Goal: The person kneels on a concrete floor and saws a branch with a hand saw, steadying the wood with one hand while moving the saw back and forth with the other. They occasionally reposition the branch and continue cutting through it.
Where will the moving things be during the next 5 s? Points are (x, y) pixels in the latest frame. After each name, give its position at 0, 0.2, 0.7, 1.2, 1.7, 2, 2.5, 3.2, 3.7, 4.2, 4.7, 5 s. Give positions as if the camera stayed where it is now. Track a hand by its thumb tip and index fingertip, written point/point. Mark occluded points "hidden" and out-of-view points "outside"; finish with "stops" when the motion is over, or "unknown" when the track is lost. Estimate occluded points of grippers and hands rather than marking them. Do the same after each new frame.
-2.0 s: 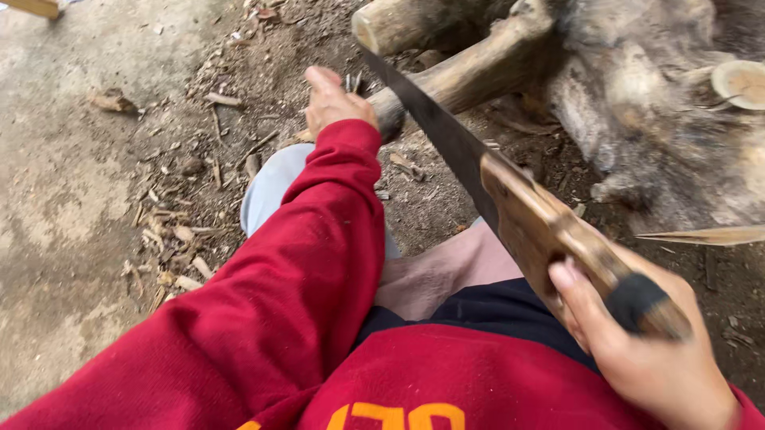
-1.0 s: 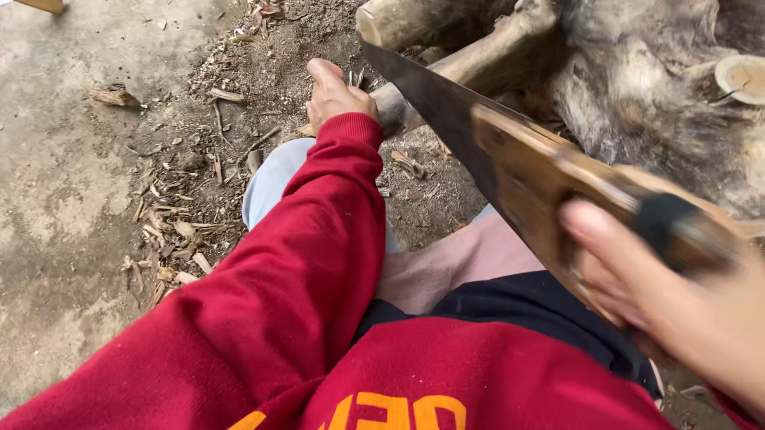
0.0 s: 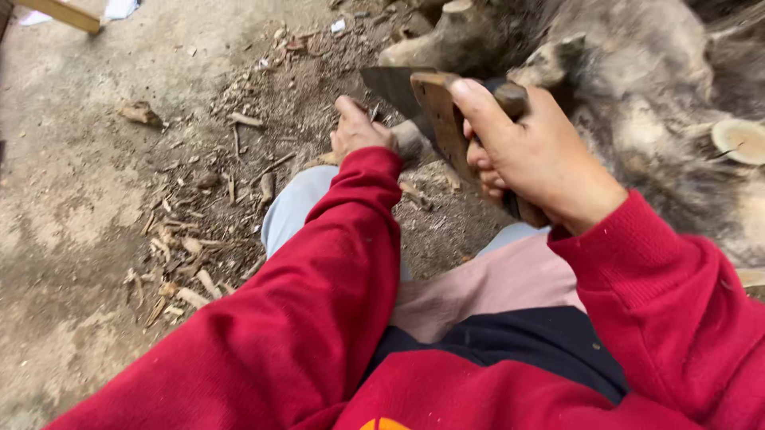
left hand: (369, 123)/(354, 109) (369, 122)/(353, 108) (362, 122)/(350, 105) (356, 118)/(345, 102) stops
right hand: (466, 90)/(478, 137) (473, 103)/(481, 141) (459, 107)/(462, 144) (452, 115)/(457, 153) (452, 118)/(452, 154) (450, 117)/(450, 153) (451, 117)/(452, 154) (451, 116)/(455, 155) (451, 116)/(455, 155) (449, 122)/(454, 160) stops

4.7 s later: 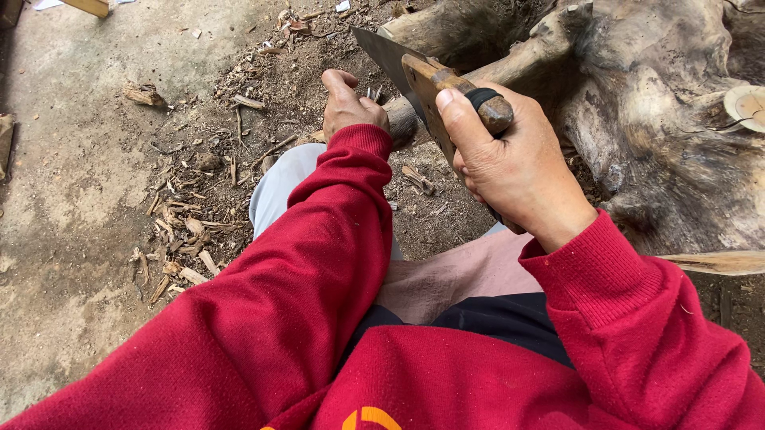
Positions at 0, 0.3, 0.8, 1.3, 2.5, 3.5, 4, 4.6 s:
hand saw with wooden handle: (421, 84) (420, 84) (419, 83) (433, 90) (418, 91) (543, 124) (523, 97) (549, 110)
left hand: (358, 99)/(345, 80) (358, 99)/(343, 79) (354, 96)/(340, 78) (357, 94)/(342, 75) (356, 93)/(341, 78) (365, 95)/(350, 81) (370, 88)/(354, 74) (366, 93)/(354, 76)
right hand: (445, 99)/(453, 143) (445, 98)/(454, 142) (436, 122)/(459, 114) (461, 101)/(481, 69) (438, 96)/(457, 66) (611, 76)/(594, 44) (557, 85)/(571, 101) (603, 98)/(603, 83)

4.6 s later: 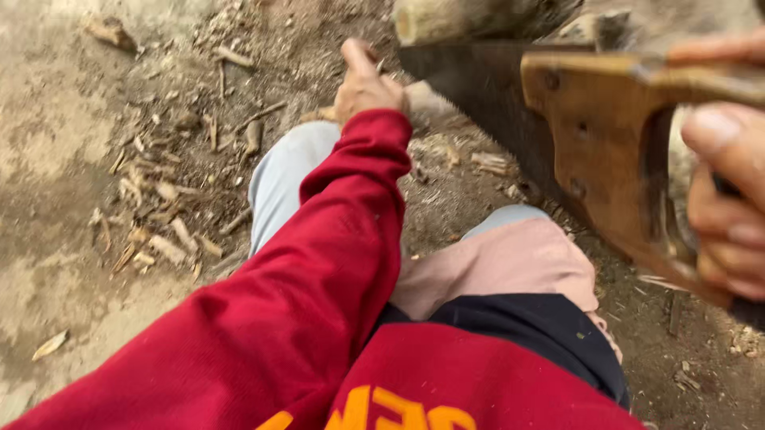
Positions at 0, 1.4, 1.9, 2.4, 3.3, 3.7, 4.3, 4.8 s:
hand saw with wooden handle: (580, 131) (461, 93) (486, 156) (512, 215) (505, 219) (477, 143) (496, 175) (480, 151)
left hand: (375, 74)/(365, 54) (365, 79)/(354, 62) (365, 83)/(351, 64) (361, 88)/(351, 71) (410, 151)/(362, 107) (393, 151)/(363, 101) (391, 155)/(366, 103) (393, 157)/(364, 102)
right hand: (639, 130)/(637, 112) (489, 99)/(503, 68) (513, 195)/(538, 159) (550, 283)/(577, 241) (533, 289)/(554, 245) (499, 186)/(521, 150) (526, 234)/(546, 191) (502, 201)/(524, 164)

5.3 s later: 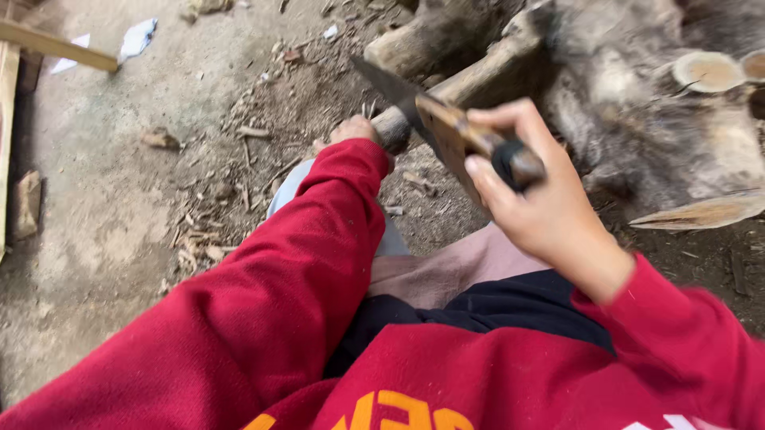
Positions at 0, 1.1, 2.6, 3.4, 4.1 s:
hand saw with wooden handle: (438, 128) (430, 108) (437, 116) (516, 172) (469, 162)
right hand: (461, 157)/(470, 113) (464, 144)/(471, 108) (469, 149)/(474, 110) (584, 216)/(582, 161) (507, 210)/(518, 168)

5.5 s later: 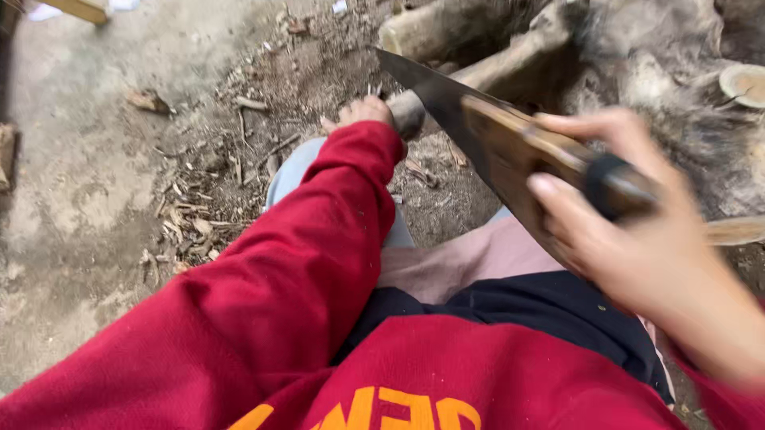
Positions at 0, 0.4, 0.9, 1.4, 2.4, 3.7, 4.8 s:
hand saw with wooden handle: (496, 146) (444, 87) (459, 111) (493, 145) (519, 189) (494, 87) (438, 89)
left hand: (401, 147)/(371, 104) (407, 151)/(372, 102) (377, 106)/(365, 94) (388, 132)/(369, 105) (395, 141)/(372, 104) (396, 144)/(366, 104) (390, 124)/(367, 95)
right hand: (552, 201)/(560, 151) (472, 114)/(483, 74) (497, 150)/(506, 103) (538, 191)/(552, 141) (574, 255)/(584, 199) outside (454, 82)/(464, 46)

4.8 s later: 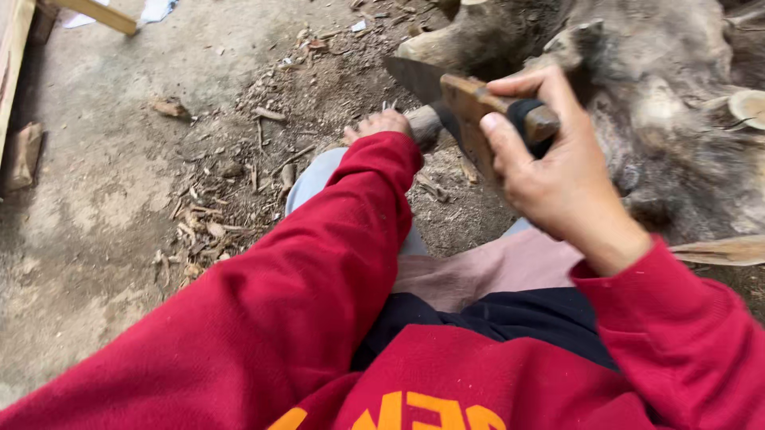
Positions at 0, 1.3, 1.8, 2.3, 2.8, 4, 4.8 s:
hand saw with wooden handle: (461, 107) (497, 222) (496, 221) (495, 224) (502, 241) (515, 223) (513, 203)
left hand: (406, 141)/(384, 114) (388, 162)/(359, 124) (377, 159)/(351, 123) (385, 159)/(362, 127) (382, 161)/(356, 120) (391, 159)/(364, 125) (393, 161)/(367, 122)
right hand: (477, 102)/(488, 69) (539, 261)/(530, 261) (526, 264)/(524, 262) (530, 271)/(531, 272) (532, 279)/(535, 269) (547, 288)/(563, 278) (533, 257)/(539, 266)

